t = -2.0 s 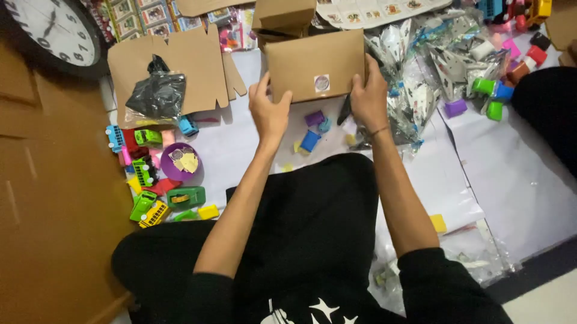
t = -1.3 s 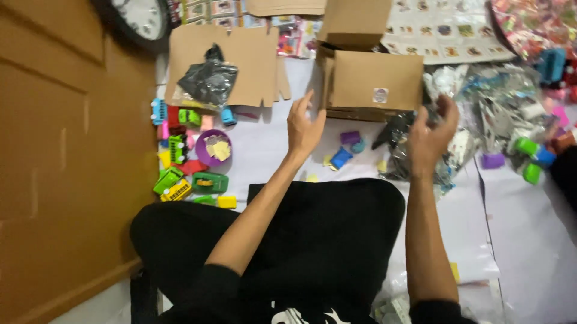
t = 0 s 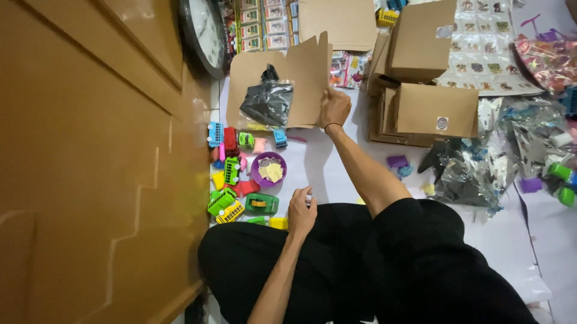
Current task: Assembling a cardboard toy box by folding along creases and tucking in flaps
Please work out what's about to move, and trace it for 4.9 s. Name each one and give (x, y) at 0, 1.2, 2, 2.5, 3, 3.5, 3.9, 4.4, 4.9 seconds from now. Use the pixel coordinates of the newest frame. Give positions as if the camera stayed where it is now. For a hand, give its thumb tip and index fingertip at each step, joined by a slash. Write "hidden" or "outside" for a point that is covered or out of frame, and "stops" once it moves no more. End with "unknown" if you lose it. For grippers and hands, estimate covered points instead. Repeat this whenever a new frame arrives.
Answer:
flat die-cut cardboard box blank: (287, 83) (338, 176) (338, 217) (338, 231) (336, 239) (332, 240) (334, 236) (330, 242) (330, 246)
left hand: (313, 200)/(311, 189) (240, 212)/(255, 183) (302, 187)/(293, 174) (300, 198)/(291, 190) (302, 203)/(293, 202) (283, 176)/(280, 167) (280, 175)/(289, 162) (302, 185)/(294, 175) (296, 197)/(300, 189)
right hand: (327, 92)/(324, 93) (416, 221)/(416, 207) (381, 201)/(388, 174) (378, 206)/(385, 202) (369, 188)/(369, 174) (367, 179)/(368, 170) (367, 174)/(372, 177) (371, 186)/(359, 176) (359, 200)/(357, 187)

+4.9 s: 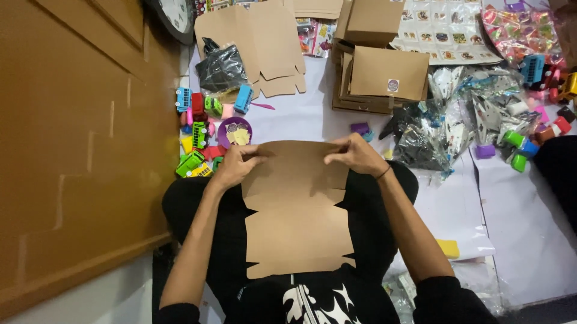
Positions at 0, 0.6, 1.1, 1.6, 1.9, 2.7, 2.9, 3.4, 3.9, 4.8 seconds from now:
flat die-cut cardboard box blank: (297, 207) (302, 212) (300, 215) (300, 214) (299, 214) (297, 213) (300, 211) (301, 209) (302, 215) (301, 218)
left hand: (265, 161)/(269, 154) (256, 167)/(262, 177) (267, 177)/(274, 165) (264, 178)/(273, 146) (270, 161)/(274, 154) (255, 166)/(270, 168) (254, 169)/(263, 170) (257, 168)/(275, 151) (260, 162)/(274, 153) (262, 169)/(275, 165)
right hand: (325, 163)/(324, 152) (339, 160)/(325, 163) (332, 162)/(321, 166) (336, 160)/(328, 159) (334, 155)/(324, 154) (336, 158)/(322, 161) (341, 159)/(325, 162) (340, 157)/(328, 157) (342, 163)/(321, 158) (333, 176)/(325, 157)

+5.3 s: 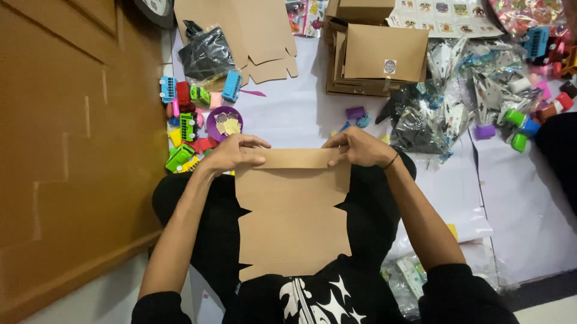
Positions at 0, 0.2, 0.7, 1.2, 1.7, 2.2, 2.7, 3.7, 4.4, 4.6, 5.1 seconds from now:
folded cardboard box with round sticker: (385, 53) (385, 53) (385, 53) (385, 53) (385, 53) (403, 63) (407, 60) (403, 62) (397, 62) (397, 61) (393, 60)
flat die-cut cardboard box blank: (293, 210) (295, 211) (295, 210) (297, 202) (295, 189) (283, 155) (281, 149) stops
left hand: (263, 162)/(267, 146) (266, 164)/(268, 150) (266, 163)/(265, 148) (264, 159)/(262, 138) (264, 147)/(255, 126) (247, 126)/(224, 109) (376, 98)/(398, 79) (380, 87)/(387, 85) (377, 90)/(382, 88) (374, 88)/(378, 89) (266, 126)/(266, 120)
right hand: (331, 168)/(323, 152) (330, 165)/(325, 153) (316, 170)/(322, 159) (319, 160)/(314, 148) (337, 147)/(329, 136) (417, 83)/(439, 80) (395, 96)/(395, 85) (395, 90)/(389, 89) (397, 89)/(395, 93) stops

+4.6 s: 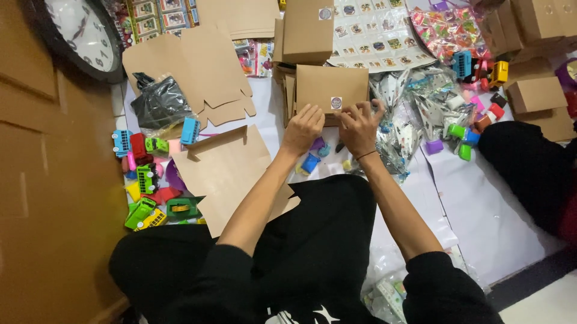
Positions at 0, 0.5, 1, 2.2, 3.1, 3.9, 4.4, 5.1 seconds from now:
flat die-cut cardboard box blank: (235, 181) (235, 181) (244, 183) (256, 233) (253, 245) (255, 247) (255, 249) (261, 251)
left hand: (319, 114)/(323, 114) (220, 162)/(219, 155) (210, 179)/(193, 174) (206, 219)/(199, 209) (203, 196)/(219, 191) (199, 207)/(215, 207) (214, 207)/(213, 192) (226, 212)/(222, 211)
right hand: (338, 112)/(338, 115) (334, 112)/(338, 114) (277, 172)/(285, 168) (278, 176)/(279, 144) (277, 182)/(265, 179) (294, 186)/(274, 189) (284, 197)/(275, 178) (234, 209)/(254, 202)

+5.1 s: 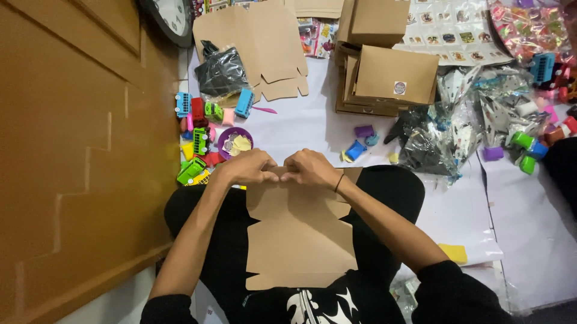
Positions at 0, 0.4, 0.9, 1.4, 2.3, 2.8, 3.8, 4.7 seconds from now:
left hand: (273, 181)/(269, 179) (276, 177)/(270, 182) (289, 183)/(282, 180) (284, 178)/(274, 175) (272, 182)/(269, 175) (282, 179)/(277, 175) (277, 178)/(267, 170) (273, 177)/(263, 173)
right hand: (281, 179)/(300, 176) (312, 181)/(324, 178) (324, 175)/(324, 171) (305, 173)/(310, 167) (330, 176)/(328, 171) (302, 178)/(309, 176) (327, 174)/(330, 167) (327, 174)/(329, 169)

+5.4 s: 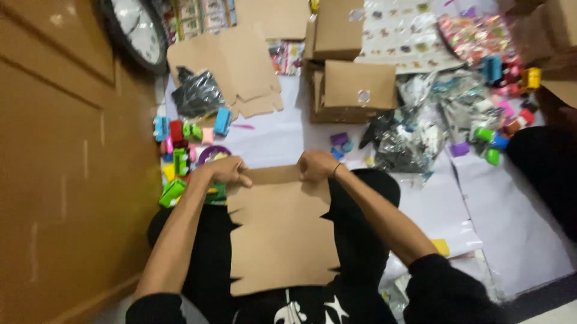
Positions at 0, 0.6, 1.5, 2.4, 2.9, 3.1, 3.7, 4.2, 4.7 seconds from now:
flat die-cut cardboard box blank: (281, 223) (284, 223) (278, 220) (276, 219) (303, 197) (297, 215) (303, 227) (306, 224) (301, 224)
left hand: (249, 189)/(241, 187) (246, 190)/(237, 186) (293, 177)/(295, 164) (283, 154)/(287, 151) (254, 134)/(254, 130) (247, 165)/(245, 161) (269, 191)/(263, 190) (269, 186)/(270, 182) (266, 180)/(266, 178)
right hand: (302, 179)/(303, 174) (306, 173)/(307, 167) (309, 171)/(310, 169) (298, 182)/(313, 168) (297, 150)/(298, 148) (287, 169)/(286, 172) (281, 202)/(289, 190) (278, 184)/(282, 185) (292, 187)/(292, 183)

